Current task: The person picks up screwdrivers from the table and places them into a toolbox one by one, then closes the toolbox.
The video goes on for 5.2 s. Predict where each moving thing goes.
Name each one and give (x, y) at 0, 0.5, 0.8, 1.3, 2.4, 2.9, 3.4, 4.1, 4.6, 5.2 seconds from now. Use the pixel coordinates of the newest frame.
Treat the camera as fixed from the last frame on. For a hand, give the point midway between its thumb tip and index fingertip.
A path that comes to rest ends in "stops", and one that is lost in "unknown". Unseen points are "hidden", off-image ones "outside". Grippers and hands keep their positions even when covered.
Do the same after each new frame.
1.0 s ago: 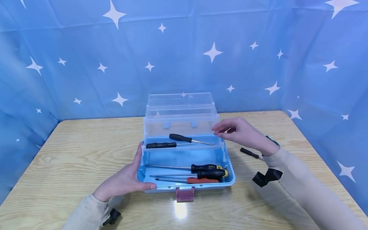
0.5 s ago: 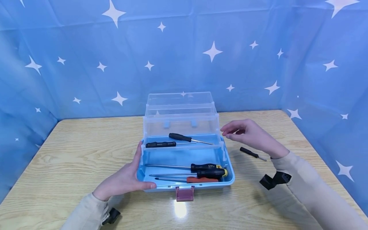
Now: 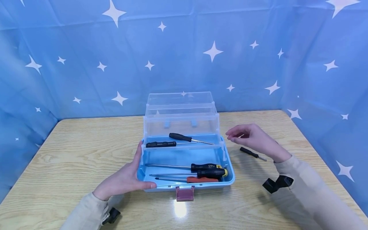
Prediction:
small black screwdriver: (252, 153) (252, 153) (252, 153) (252, 153) (250, 152) (250, 151) (247, 151) (243, 148) (242, 148) (241, 145)
right hand: (234, 137) (239, 140) (244, 142) (251, 144) (255, 152) (256, 153) (253, 150) (249, 148) (248, 149) (248, 145)

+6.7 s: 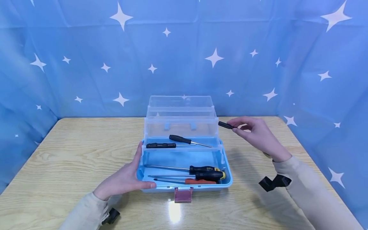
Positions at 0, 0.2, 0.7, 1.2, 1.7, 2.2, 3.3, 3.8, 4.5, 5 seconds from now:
small black screwdriver: (229, 127) (220, 125) (208, 121) (203, 116) (196, 114) (185, 113) (171, 119) stops
right hand: (235, 127) (227, 125) (215, 121) (208, 116) (203, 113) (191, 113) (177, 116) (187, 115) (202, 116) (210, 117)

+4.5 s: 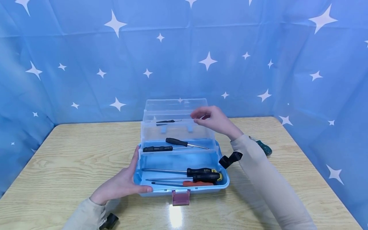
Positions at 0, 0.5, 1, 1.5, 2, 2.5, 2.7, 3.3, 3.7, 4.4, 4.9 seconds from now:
right hand: (197, 118) (205, 119) (215, 120) (227, 122) (238, 127) (247, 130) (250, 131) (257, 135) (260, 137) (264, 144) (264, 145)

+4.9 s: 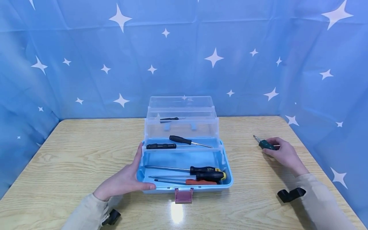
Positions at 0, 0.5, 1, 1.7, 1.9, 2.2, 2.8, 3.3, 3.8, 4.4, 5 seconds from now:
stubby green screwdriver: (265, 145) (263, 143) (259, 138) (253, 132) (251, 129) (248, 124) (243, 120) (239, 117) (235, 116) (228, 113) (215, 111)
right hand: (269, 145) (267, 143) (262, 139) (257, 132) (255, 128) (252, 124) (248, 120) (243, 118) (239, 116) (232, 113) (220, 111)

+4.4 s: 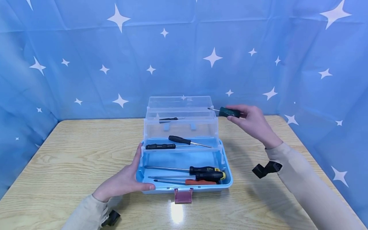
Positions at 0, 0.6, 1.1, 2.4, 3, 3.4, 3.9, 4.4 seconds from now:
stubby green screwdriver: (227, 112) (214, 111) (207, 111) (198, 114) stops
right hand: (231, 113) (219, 111) (212, 111) (203, 113) (216, 109) (223, 113) (226, 119) (224, 123)

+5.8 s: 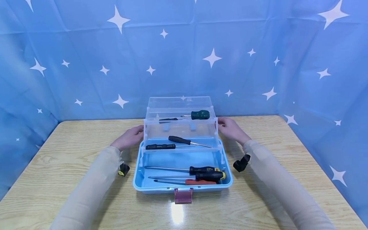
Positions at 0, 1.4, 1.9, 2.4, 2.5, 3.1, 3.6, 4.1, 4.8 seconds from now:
blue toolbox with clear lid: (182, 148) (182, 147) (182, 147) (182, 143) stops
left hand: (152, 127) (151, 127) (151, 123) (150, 119) (150, 118) (148, 115) (145, 116) (141, 115) (142, 113)
right hand: (218, 122) (216, 125) (216, 121) (218, 115) (219, 115) (220, 110) (223, 111) (229, 112) (228, 107)

